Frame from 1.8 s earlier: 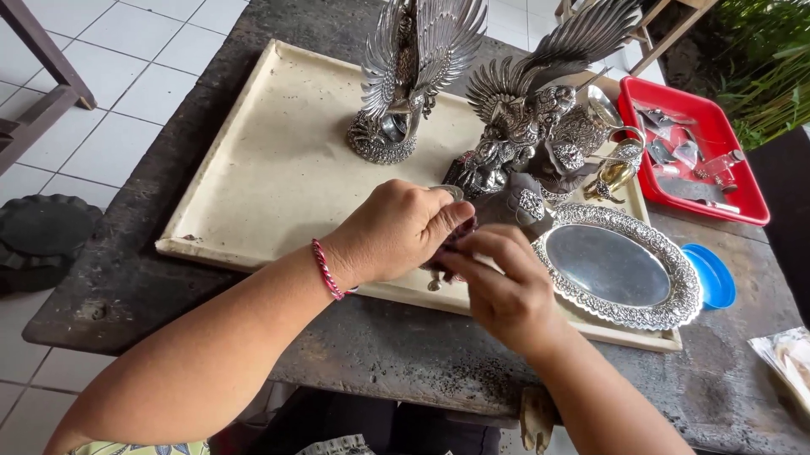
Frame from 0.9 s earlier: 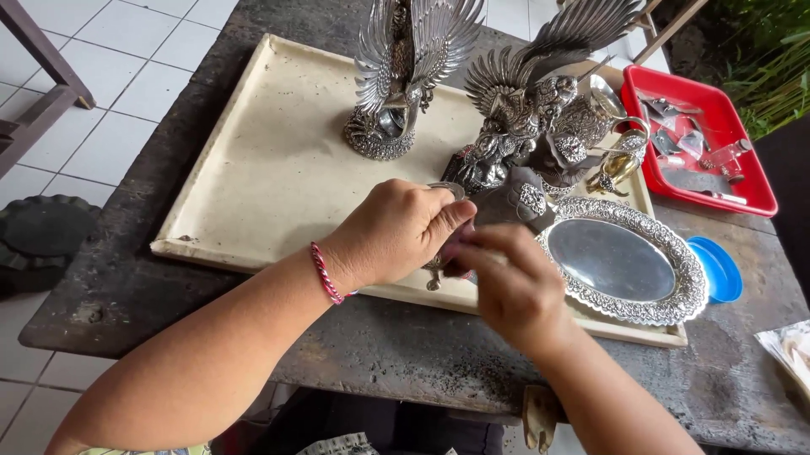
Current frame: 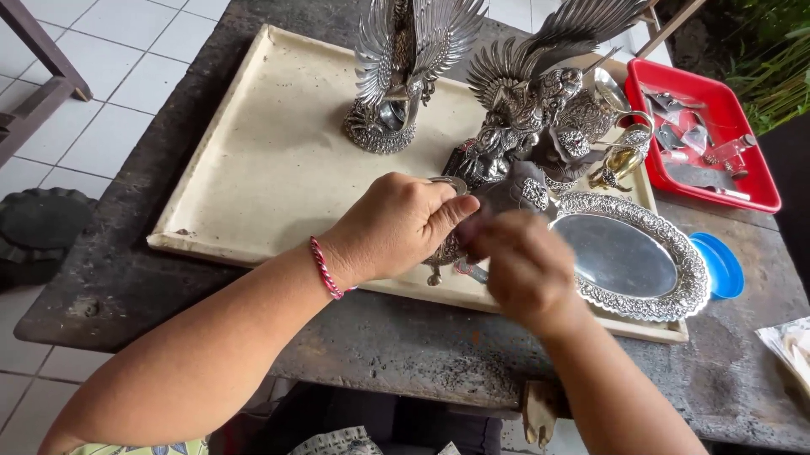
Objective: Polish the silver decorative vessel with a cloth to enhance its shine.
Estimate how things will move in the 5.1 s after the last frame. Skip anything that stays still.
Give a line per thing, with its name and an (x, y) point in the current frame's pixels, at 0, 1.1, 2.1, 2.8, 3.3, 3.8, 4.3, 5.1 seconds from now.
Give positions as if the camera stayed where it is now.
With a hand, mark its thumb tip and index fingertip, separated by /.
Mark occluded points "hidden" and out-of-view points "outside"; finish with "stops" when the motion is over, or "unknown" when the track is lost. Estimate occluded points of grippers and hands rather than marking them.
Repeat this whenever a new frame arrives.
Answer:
small maroon polishing cloth: (471, 229) (453, 247) (471, 238) (468, 226) (433, 257) (471, 224) (437, 262) (448, 252)
left hand: (475, 196)/(442, 225) (465, 181)/(432, 230) (476, 205)/(444, 236) (462, 194)/(439, 226) (465, 194)/(438, 220) (471, 199)/(442, 233) (464, 195)/(437, 225) (471, 195)/(440, 226)
right hand: (486, 237)/(472, 244) (471, 233)/(451, 238) (473, 243)/(457, 250) (482, 231)/(467, 236) (432, 271)/(425, 276) (489, 228)/(468, 233) (447, 284)/(437, 282) (449, 269)/(442, 268)

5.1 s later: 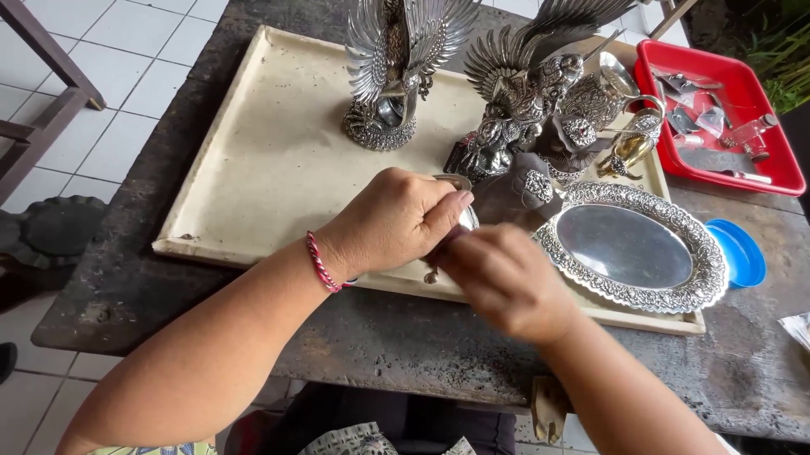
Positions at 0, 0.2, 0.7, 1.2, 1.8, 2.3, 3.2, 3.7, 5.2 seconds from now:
small maroon polishing cloth: (445, 245) (452, 241) (437, 249) (479, 215) (472, 221) (455, 239) (476, 214) (443, 254) (469, 223)
right hand: (447, 262)/(440, 261) (461, 269)/(452, 266) (438, 271)/(433, 272) (483, 232)/(474, 234) (480, 241)/(467, 240) (460, 266)/(446, 265) (486, 235)/(470, 235) (438, 268)/(429, 271) (475, 237)/(467, 242)

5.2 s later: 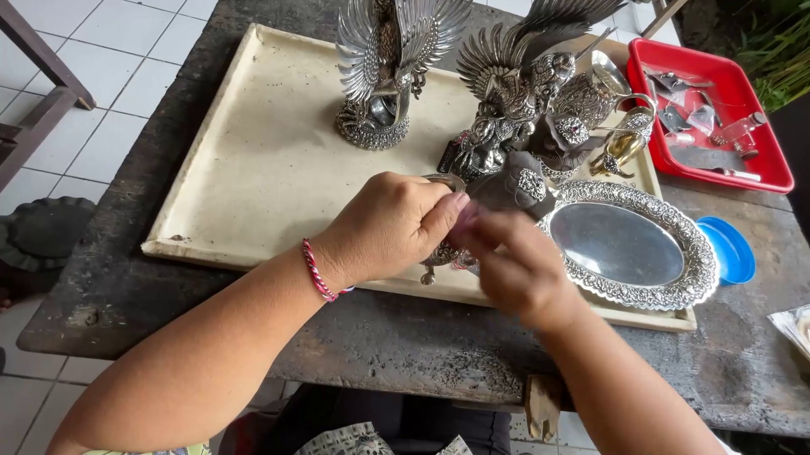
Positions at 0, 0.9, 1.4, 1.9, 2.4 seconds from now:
small footed silver vessel: (442, 227) (446, 225) (444, 210) (439, 224) (441, 218)
small maroon polishing cloth: (464, 222) (473, 211) (484, 195) (454, 226) (439, 240)
left hand: (463, 188)/(439, 222) (465, 190)/(455, 212) (440, 196)/(429, 211) (452, 204)/(430, 229) (458, 203)/(433, 221)
right hand: (470, 237)/(462, 242) (481, 230)/(463, 232) (498, 209)/(481, 210) (464, 243)/(444, 245) (437, 261)/(434, 268)

